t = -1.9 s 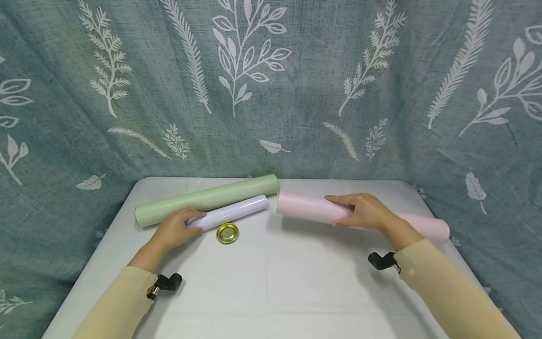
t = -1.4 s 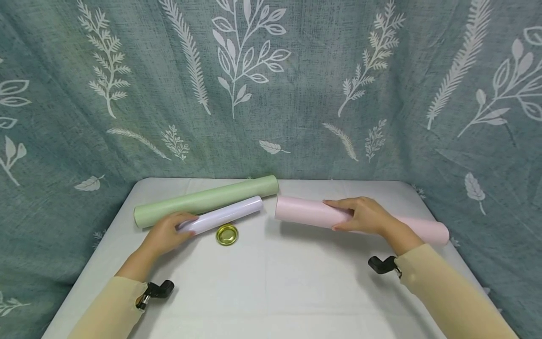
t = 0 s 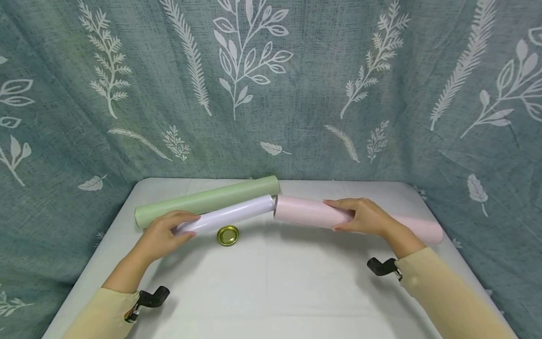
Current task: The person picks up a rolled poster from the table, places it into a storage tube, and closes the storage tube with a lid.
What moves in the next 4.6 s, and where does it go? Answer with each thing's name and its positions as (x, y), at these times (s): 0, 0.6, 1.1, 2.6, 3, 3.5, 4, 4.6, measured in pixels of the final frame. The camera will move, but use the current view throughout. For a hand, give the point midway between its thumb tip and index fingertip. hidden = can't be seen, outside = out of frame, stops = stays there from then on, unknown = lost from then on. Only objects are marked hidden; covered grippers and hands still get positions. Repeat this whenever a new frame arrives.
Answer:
rolled white poster: (224, 217) (230, 221) (241, 222) (246, 220) (248, 220) (250, 222) (248, 223) (244, 220)
pink storage tube: (358, 218) (352, 221) (349, 223) (345, 222) (341, 222) (341, 223) (342, 223) (346, 223)
left hand: (205, 224) (216, 226) (225, 224) (245, 218) (249, 218) (257, 220) (249, 218) (230, 213)
right hand: (333, 214) (326, 217) (323, 220) stops

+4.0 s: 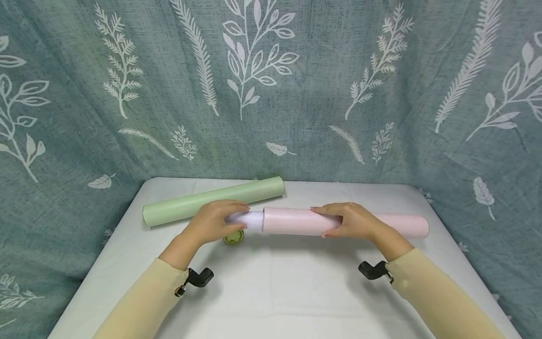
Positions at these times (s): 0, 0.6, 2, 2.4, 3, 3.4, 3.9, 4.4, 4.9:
left hand: (255, 216) (235, 212) (261, 215) (266, 219) (271, 220) (272, 221) (260, 220) (245, 222) (243, 226)

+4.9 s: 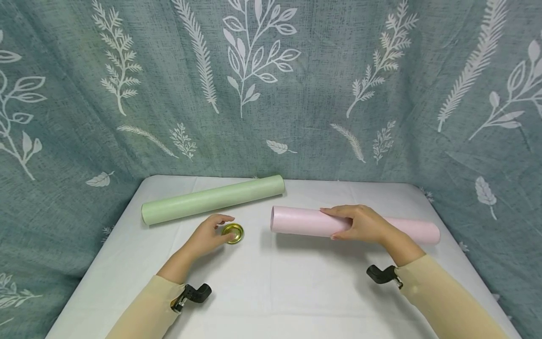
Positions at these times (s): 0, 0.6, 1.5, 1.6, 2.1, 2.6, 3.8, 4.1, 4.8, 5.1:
pink storage tube: (355, 226) (355, 226) (356, 228) (356, 227) (354, 228) (353, 228) (347, 228) (346, 229) stops
round gold lid: (232, 233) (233, 232) (233, 234) (233, 233) (237, 230) (245, 223) (261, 222) stops
left hand: (243, 225) (245, 228) (246, 231) (246, 231) (248, 227) (255, 221) (269, 220) stops

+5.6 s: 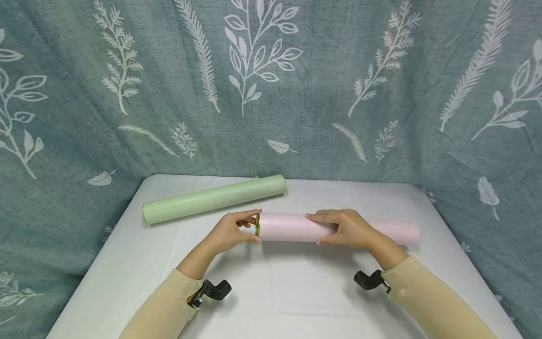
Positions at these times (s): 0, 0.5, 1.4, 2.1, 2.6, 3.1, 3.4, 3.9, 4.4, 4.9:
pink storage tube: (340, 229) (339, 227) (341, 227) (352, 222) (359, 216) (363, 210) (364, 207) (364, 204) (363, 199) (363, 198)
round gold lid: (257, 225) (258, 225) (258, 225) (269, 219) (279, 208) (285, 200) (288, 198) (290, 196) stops
left hand: (268, 223) (269, 222) (268, 220) (265, 219) (252, 217) (242, 216) (236, 216) (230, 217) (223, 216) (220, 215)
right hand: (317, 228) (317, 228) (317, 227) (327, 221) (333, 213) (336, 206) (338, 204) (339, 201) (338, 196) (340, 195)

